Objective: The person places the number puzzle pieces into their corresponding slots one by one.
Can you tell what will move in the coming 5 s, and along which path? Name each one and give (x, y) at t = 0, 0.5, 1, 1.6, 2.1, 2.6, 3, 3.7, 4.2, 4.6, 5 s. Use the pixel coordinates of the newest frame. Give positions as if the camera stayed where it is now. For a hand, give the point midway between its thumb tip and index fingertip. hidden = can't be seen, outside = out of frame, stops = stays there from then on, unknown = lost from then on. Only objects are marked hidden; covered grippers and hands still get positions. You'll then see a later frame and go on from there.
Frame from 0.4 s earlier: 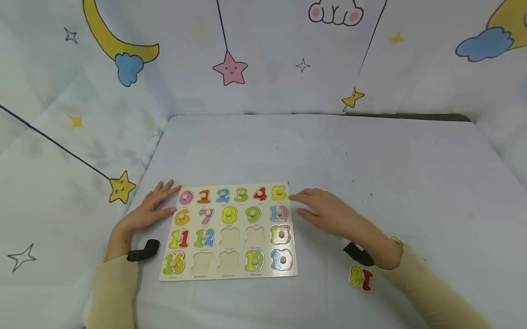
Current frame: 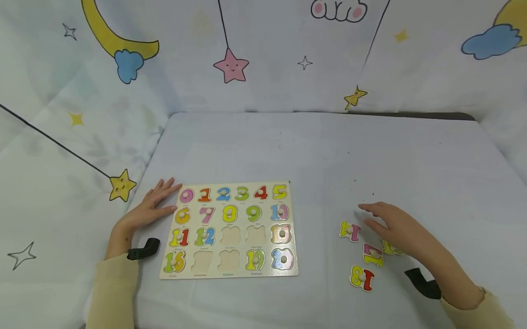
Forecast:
yellow-green number 13 puzzle piece: (392, 249) (392, 249) (393, 244) (395, 243) (388, 237) (372, 222) (359, 214) (290, 210) (240, 222) (229, 235) (229, 237)
right hand: (363, 217) (384, 230) (391, 249) (395, 249) (390, 233) (379, 221) (363, 211) (294, 207) (245, 218) (232, 229) (232, 231)

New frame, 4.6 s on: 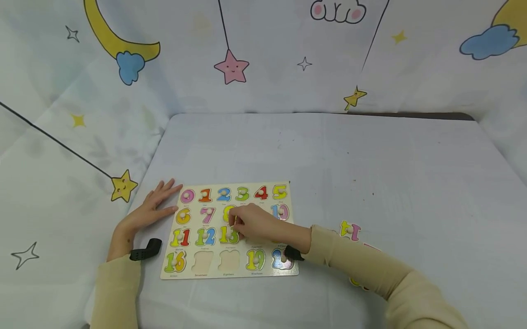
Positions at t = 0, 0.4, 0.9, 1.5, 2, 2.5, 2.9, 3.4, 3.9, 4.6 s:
right hand: (233, 229) (233, 231) (232, 231) (233, 235) (184, 274) (185, 279) (219, 257) (308, 219) (355, 229) (354, 237)

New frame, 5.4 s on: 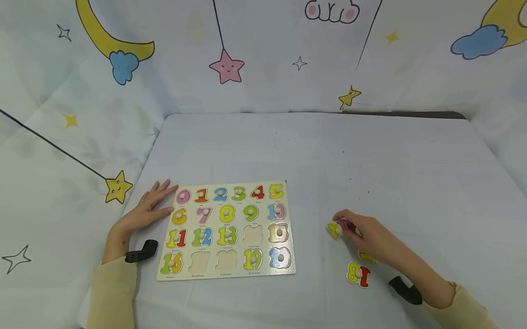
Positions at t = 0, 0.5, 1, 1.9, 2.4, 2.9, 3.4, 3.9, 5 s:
pink-yellow number 14 puzzle piece: (338, 228) (331, 220) (312, 213) (252, 228) (252, 235) stops
right hand: (340, 229) (335, 218) (311, 211) (247, 223) (246, 231) (248, 232) (250, 235) (302, 229) (360, 278)

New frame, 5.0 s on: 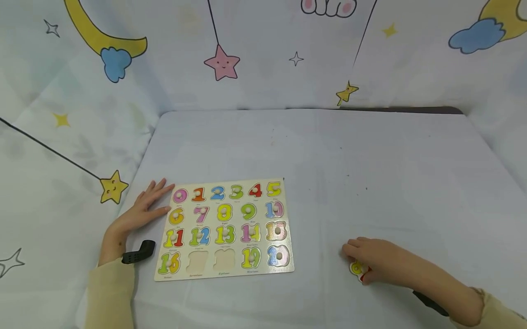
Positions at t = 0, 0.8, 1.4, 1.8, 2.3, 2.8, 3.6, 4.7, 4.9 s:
red-yellow number 18 puzzle piece: (359, 271) (350, 246) (347, 235) (342, 228) (324, 212) (298, 204) (234, 233) (224, 260) (224, 260)
right hand: (358, 276) (347, 252) (347, 236) (348, 225) (334, 211) (308, 203) (242, 229) (230, 254) (229, 254)

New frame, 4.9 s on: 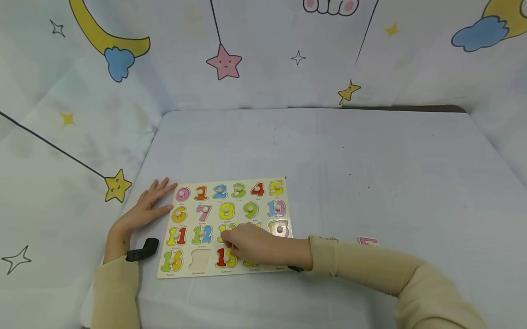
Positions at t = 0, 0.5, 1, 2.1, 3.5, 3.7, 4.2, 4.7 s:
right hand: (231, 252) (231, 255) (238, 259) (329, 242) (373, 249) (374, 251) (368, 246) (364, 238)

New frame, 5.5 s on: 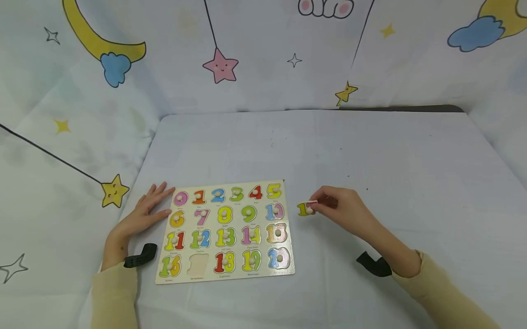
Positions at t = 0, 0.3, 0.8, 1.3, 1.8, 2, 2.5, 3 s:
yellow-pink number 17 puzzle piece: (307, 208) (290, 202) (256, 200) (215, 232) (196, 254) (194, 256) (195, 261) hidden
right hand: (312, 208) (295, 202) (258, 198) (218, 230) (201, 249) (199, 251) (199, 256) unknown

